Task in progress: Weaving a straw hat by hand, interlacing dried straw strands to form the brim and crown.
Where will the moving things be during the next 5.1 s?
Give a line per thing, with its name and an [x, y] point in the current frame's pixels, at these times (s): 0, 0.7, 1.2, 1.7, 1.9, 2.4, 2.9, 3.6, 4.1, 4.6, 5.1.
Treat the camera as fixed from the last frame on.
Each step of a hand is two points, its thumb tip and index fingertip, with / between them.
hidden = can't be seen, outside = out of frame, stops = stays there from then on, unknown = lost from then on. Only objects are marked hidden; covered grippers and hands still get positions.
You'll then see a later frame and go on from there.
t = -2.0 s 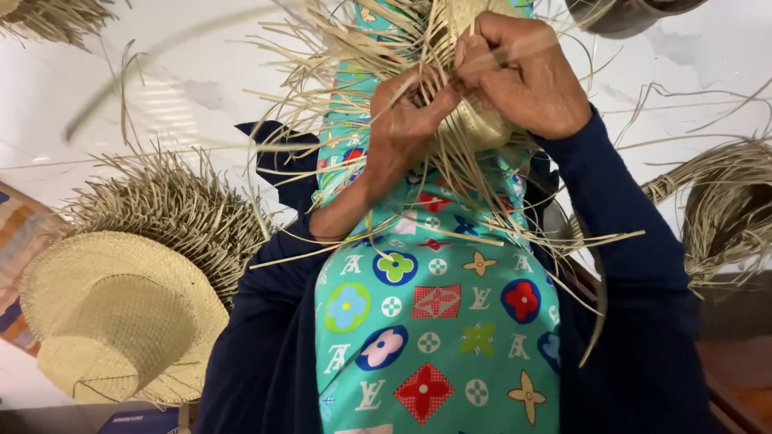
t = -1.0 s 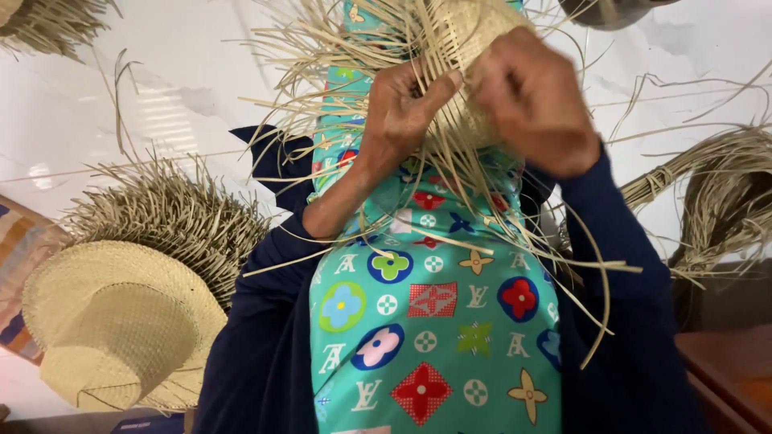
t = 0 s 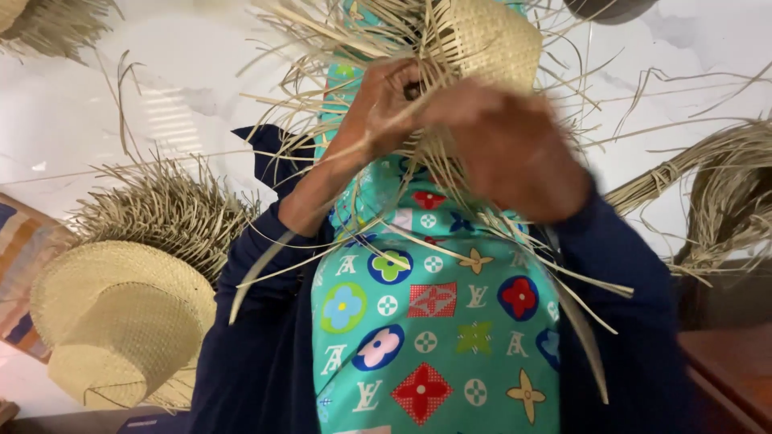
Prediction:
partly woven straw hat: [468, 58] [460, 65] [454, 69] [457, 65] [457, 68] [466, 66] [465, 64] [465, 56] [461, 53] [470, 56] [461, 52]
left hand: [438, 102]/[446, 86] [456, 109]/[453, 111] [454, 104]/[455, 99] [456, 105]/[451, 105] [460, 114]/[463, 108] [427, 125]/[433, 115] [417, 123]/[417, 117] [441, 124]/[441, 131] [444, 114]/[444, 112] [445, 116]/[448, 115] [443, 119]/[436, 122]
right hand: [456, 134]/[417, 105] [482, 88]/[470, 81] [459, 59]/[460, 55] [461, 96]/[459, 77] [445, 74]/[465, 73] [442, 154]/[471, 111] [450, 142]/[471, 109] [462, 114]/[447, 113] [440, 99]/[454, 105] [448, 128]/[444, 135] [439, 95]/[448, 97]

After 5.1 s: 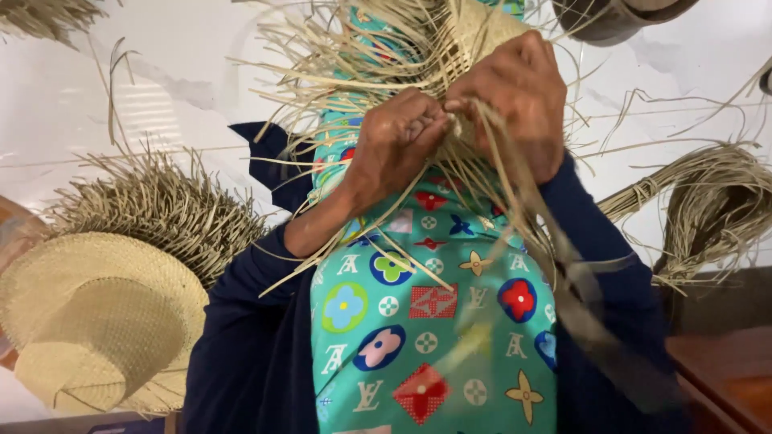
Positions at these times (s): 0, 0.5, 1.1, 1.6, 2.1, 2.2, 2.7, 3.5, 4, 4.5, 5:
left hand: [444, 125]/[438, 127] [446, 121]/[448, 132] [442, 122]/[438, 118] [447, 115]/[440, 133] [452, 116]/[438, 128] [451, 120]/[457, 107] [457, 115]/[454, 113] [451, 116]/[451, 122] [450, 119]/[456, 121] [452, 114]/[453, 119] [454, 107]/[459, 112]
right hand: [443, 101]/[450, 103] [455, 143]/[453, 132] [463, 112]/[482, 113] [457, 135]/[459, 131] [461, 84]/[467, 75] [452, 104]/[463, 88] [469, 91]/[472, 88] [465, 100]/[454, 98] [454, 111]/[465, 110] [462, 112]/[472, 84] [470, 115]/[467, 113]

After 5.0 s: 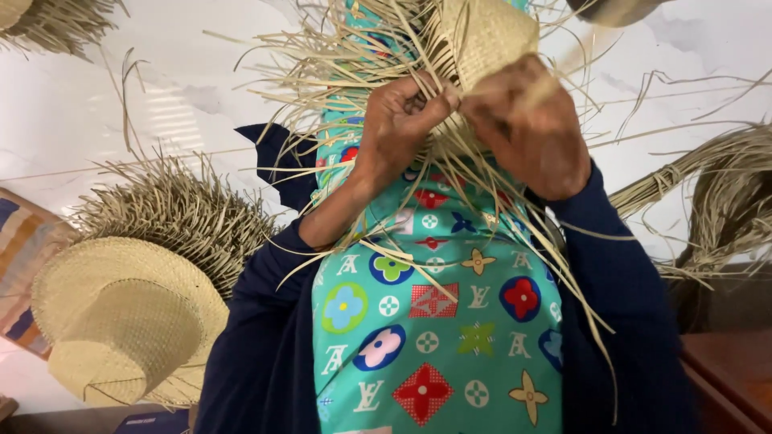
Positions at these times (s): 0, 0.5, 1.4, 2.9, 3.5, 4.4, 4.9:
left hand: [453, 99]/[458, 104] [454, 107]/[462, 102] [445, 90]/[453, 100] [456, 89]/[459, 91] [442, 102]/[438, 109] [416, 118]/[421, 124] [452, 116]/[449, 125]
right hand: [470, 107]/[466, 105] [456, 75]/[461, 85] [478, 132]/[476, 127] [441, 198]/[442, 154] [362, 200]/[361, 197] [438, 178]/[405, 157] [461, 136]/[452, 109]

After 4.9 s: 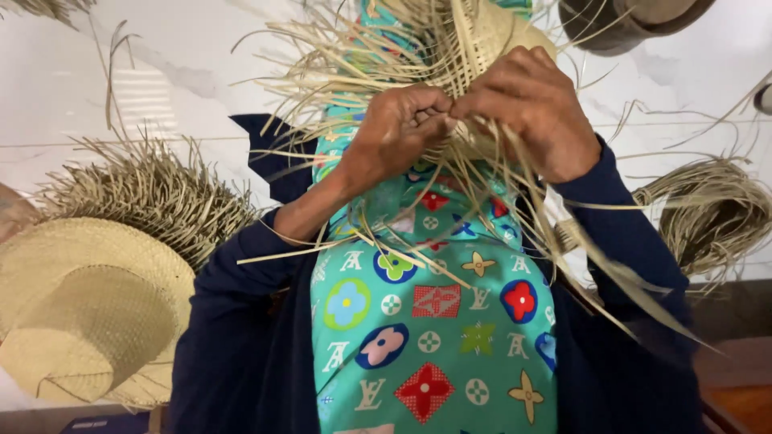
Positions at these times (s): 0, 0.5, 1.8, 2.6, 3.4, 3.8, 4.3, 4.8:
left hand: [456, 123]/[451, 131] [454, 120]/[456, 127] [447, 119]/[452, 112] [453, 118]/[447, 127] [466, 108]/[448, 129] [455, 116]/[439, 122] [455, 113]/[452, 126] [463, 115]/[460, 108]
right hand: [464, 142]/[455, 116] [458, 92]/[474, 98] [465, 109]/[485, 114] [472, 69]/[477, 68] [463, 123]/[462, 127] [472, 88]/[476, 69] [464, 123]/[463, 126] [463, 108]/[475, 96]

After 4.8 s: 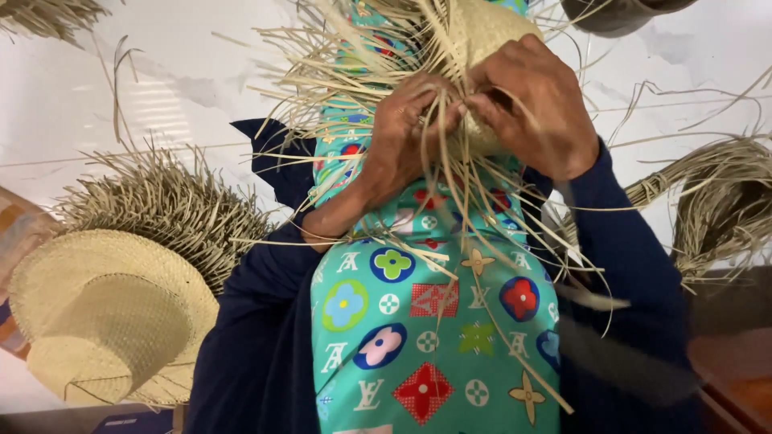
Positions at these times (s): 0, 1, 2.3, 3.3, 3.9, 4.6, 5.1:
partly woven straw hat: [466, 60] [466, 71] [454, 60] [468, 60] [480, 64] [489, 73] [482, 80]
left hand: [464, 112]/[461, 105] [461, 112]/[457, 121] [463, 115]/[455, 102] [469, 100]/[467, 91] [467, 96]/[463, 87] [464, 85]/[421, 120] [455, 107]/[438, 117]
right hand: [464, 105]/[475, 92] [509, 59]/[487, 65] [484, 97]/[466, 88] [500, 57]/[504, 84] [574, 36]/[531, 64] [396, 181]/[392, 169] [386, 184]/[387, 181]

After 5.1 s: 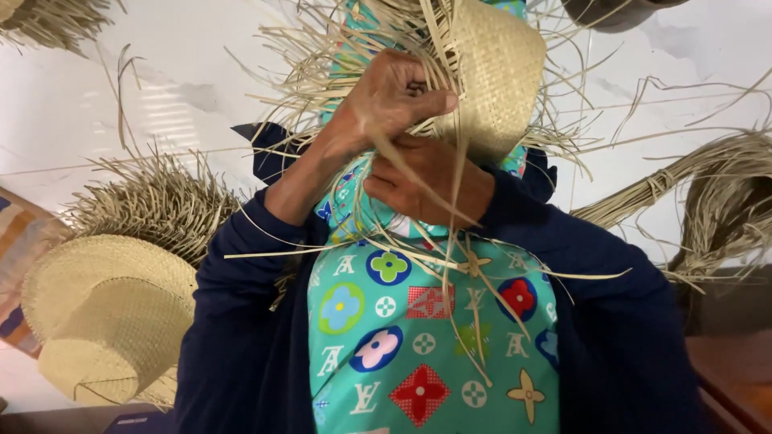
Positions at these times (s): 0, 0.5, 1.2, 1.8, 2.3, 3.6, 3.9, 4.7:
partly woven straw hat: [475, 75] [470, 72] [454, 68] [457, 68] [461, 54] [474, 59] [452, 61] [467, 59]
left hand: [449, 104]/[431, 113] [427, 123]/[435, 113] [434, 119]/[433, 96] [442, 121]/[445, 102] [434, 121]/[434, 114] [447, 117]/[451, 124] [442, 117]/[442, 116] [437, 116]/[440, 125]
right hand: [380, 182]/[382, 180] [382, 184]/[378, 177] [468, 79]/[466, 53] [474, 71]/[473, 67] [454, 103]/[440, 96] [457, 136]/[453, 132] [450, 83]/[458, 72] [462, 114]/[465, 109]

